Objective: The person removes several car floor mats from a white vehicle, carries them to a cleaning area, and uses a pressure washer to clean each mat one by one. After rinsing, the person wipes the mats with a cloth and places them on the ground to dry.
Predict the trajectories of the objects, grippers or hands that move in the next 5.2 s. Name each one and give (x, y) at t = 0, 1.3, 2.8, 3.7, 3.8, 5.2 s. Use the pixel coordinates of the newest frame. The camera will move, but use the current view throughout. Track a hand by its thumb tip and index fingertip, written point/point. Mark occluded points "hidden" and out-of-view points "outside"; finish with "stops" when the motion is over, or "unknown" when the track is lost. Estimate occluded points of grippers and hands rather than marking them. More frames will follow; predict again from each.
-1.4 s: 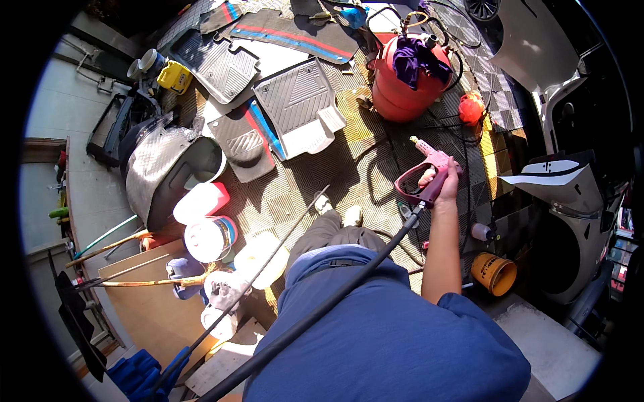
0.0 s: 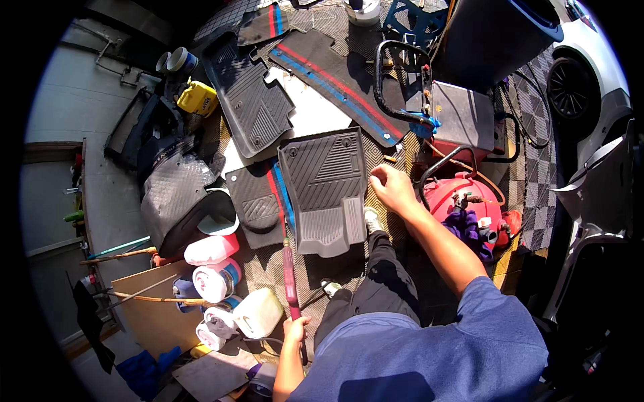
maroon pressure washer spray gun: (290, 281) (321, 272) (388, 292) (373, 292) (373, 293) (378, 297)
black pressure washer hose: (304, 352) (342, 287) (327, 380) (326, 382) stops
left hand: (310, 318)/(307, 321) (324, 302)/(315, 304) (351, 373)/(348, 372) (353, 377)/(350, 374) (353, 377)/(350, 375) (349, 373)/(345, 373)
right hand: (371, 181)/(372, 175) (407, 100)/(411, 90) (390, 279)/(388, 287) (369, 276)/(370, 285) (366, 278)/(367, 286) (383, 290)/(377, 295)

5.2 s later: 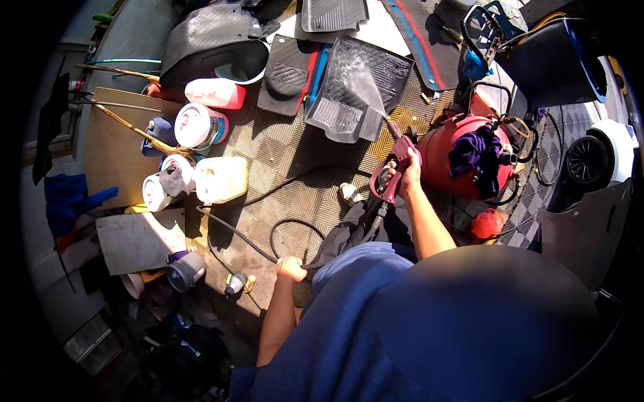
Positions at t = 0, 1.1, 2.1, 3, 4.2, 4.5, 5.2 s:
maroon pressure washer spray gun: (399, 159) (411, 153) (361, 151) (360, 163) (400, 150) (392, 140) (380, 133)
black pressure washer hose: (274, 260) (275, 263) (272, 273) (272, 284) (275, 267) (281, 268) (286, 243)
left hand: (304, 268)/(299, 267) (305, 268)/(301, 267) (303, 279)/(298, 278) (303, 290)/(297, 288) (307, 271)/(303, 270) (314, 271)/(311, 268) (316, 243)/(316, 243)
right hand: (410, 149)/(397, 158) (407, 149)/(403, 156) (355, 151)/(355, 159) (354, 162)/(355, 171) (403, 149)/(395, 157) (392, 145)/(387, 148) (380, 132)/(379, 143)

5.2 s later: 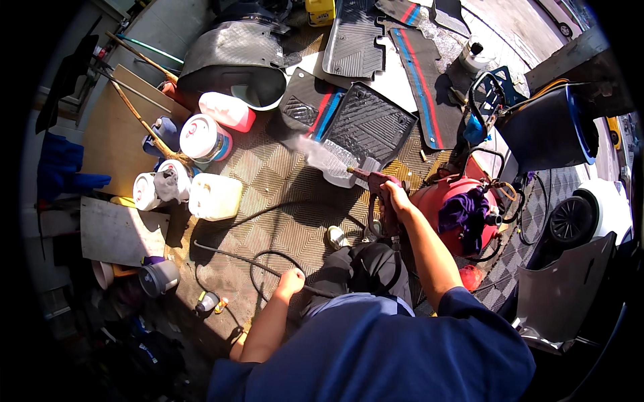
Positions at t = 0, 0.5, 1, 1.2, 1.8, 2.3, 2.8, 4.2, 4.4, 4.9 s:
maroon pressure washer spray gun: (382, 185) (412, 196) (425, 214) (421, 213) (422, 192) (415, 200) (377, 206) (375, 221) (382, 218) (374, 218)
black moulded rubber front floor mat: (362, 133) (362, 133) (362, 133) (357, 137) (356, 131) (334, 146) (329, 155) (315, 172) (316, 173) (316, 178)
black pressure washer hose: (276, 273) (305, 270) (284, 222) (291, 218) (337, 251) (328, 239) (330, 246) (324, 263) stops
left hand: (302, 278)/(302, 278) (321, 236)/(320, 235) (333, 183)/(318, 188) (333, 179)/(331, 185) (336, 174)/(332, 183) (315, 188)/(313, 197) (312, 197)/(312, 205) (300, 210)/(300, 215) (304, 211)/(303, 216) (302, 215)/(301, 222)
right hand: (383, 184)/(380, 194) (411, 202)/(410, 207) (429, 222)/(422, 226) (425, 220)/(422, 220) (423, 202)/(422, 206) (413, 211)/(412, 199) (385, 225)/(378, 212) (374, 230)/(373, 228) (380, 226)/(382, 227) (376, 234)/(372, 215)

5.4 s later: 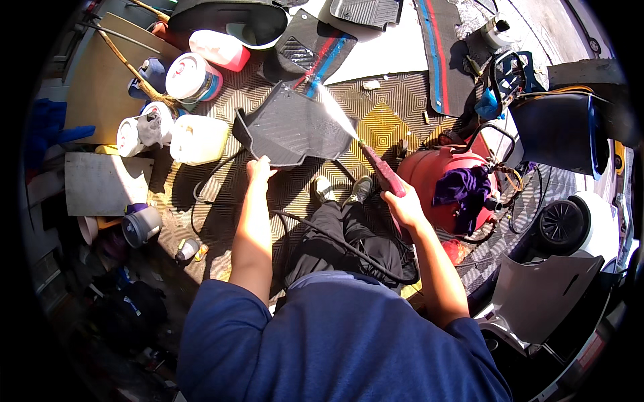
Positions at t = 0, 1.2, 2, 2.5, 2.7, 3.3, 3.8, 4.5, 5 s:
maroon pressure washer spray gun: (386, 176) (379, 133) (373, 124) (360, 126) (360, 126) (363, 151) (438, 132) (396, 87) (340, 52)
black moulded rubber front floor mat: (294, 128) (195, 276) (224, 297) (224, 282) (232, 252) (235, 228) stops
black pressure washer hose: (297, 219) (252, 220) (242, 221) (243, 229) (247, 220) (277, 207) (281, 218) (231, 210) (221, 194)
left hand: (267, 158)/(267, 160) (180, 349)/(177, 345) (204, 367)/(206, 367) (197, 359)/(197, 359) (206, 327)/(204, 328) (326, 225)/(323, 204) (346, 233)/(345, 222) (279, 211)/(274, 210) (268, 192)/(262, 196)
right hand: (384, 194)/(386, 174) (375, 127)/(381, 138) (376, 118)/(377, 124) (358, 121)/(365, 133) (363, 124)/(369, 137) (366, 157)/(373, 164) (452, 142)/(447, 134) (398, 90)/(399, 98) (340, 59)/(346, 55)

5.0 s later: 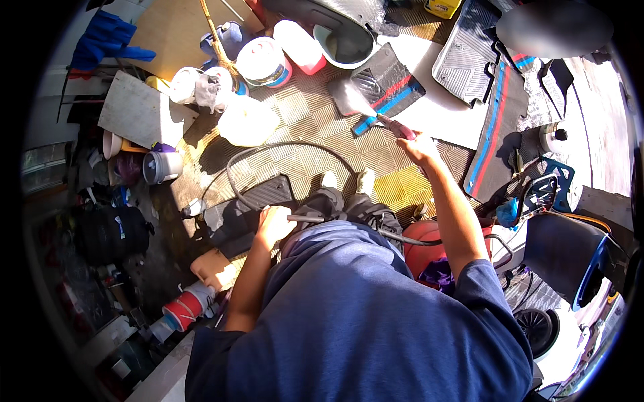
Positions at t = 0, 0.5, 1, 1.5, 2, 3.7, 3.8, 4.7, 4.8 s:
maroon pressure washer spray gun: (401, 132) (384, 112) (393, 103) (410, 100) (390, 117) (404, 114) (402, 115) (369, 129) (368, 129)
black pressure washer hose: (256, 209) (257, 201) (258, 187) (256, 181) stops
left hand: (293, 221)/(287, 221) (297, 212)/(289, 212) (294, 197)/(289, 200) (292, 190)/(288, 192) stops
right hand: (398, 142)/(406, 134) (384, 127)/(391, 118) (392, 117)/(401, 108) (409, 115)/(416, 102) (394, 132)/(397, 118) (402, 131)/(409, 117) (401, 131)/(407, 117) (373, 146)/(378, 129) (371, 145)/(376, 128)

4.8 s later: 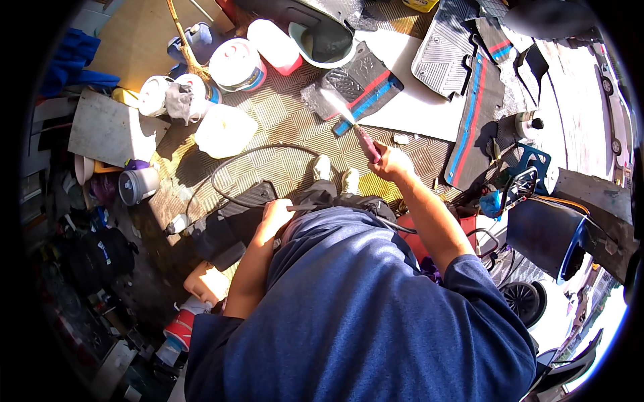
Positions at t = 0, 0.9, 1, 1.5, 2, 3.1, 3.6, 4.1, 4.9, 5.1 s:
maroon pressure washer spray gun: (368, 146) (393, 137) (398, 134) (464, 146) (485, 143) (520, 93) (532, 63) (541, 50) (552, 69) (554, 73)
black pressure washer hose: (258, 205) (255, 201) (256, 201) (262, 188) (290, 179) (411, 90) (455, 61) (490, 56) (474, 41) (472, 43)
left hand: (293, 209)/(291, 208) (292, 204)/(288, 205) (291, 203)/(289, 204) (299, 193)/(296, 192) (313, 186)/(312, 186) (420, 115)/(414, 117) (448, 93)/(442, 94) (476, 87)/(470, 90) (467, 69)/(461, 71) (466, 71)/(459, 72)
right hand: (373, 163)/(375, 144) (393, 154)/(398, 139) (396, 152)/(403, 138) (456, 160)/(463, 152) (479, 150)/(483, 147) (522, 104)/(522, 96) (536, 73)/(533, 66) (543, 58)/(541, 53) (551, 69)/(550, 70) (553, 74)/(551, 76)

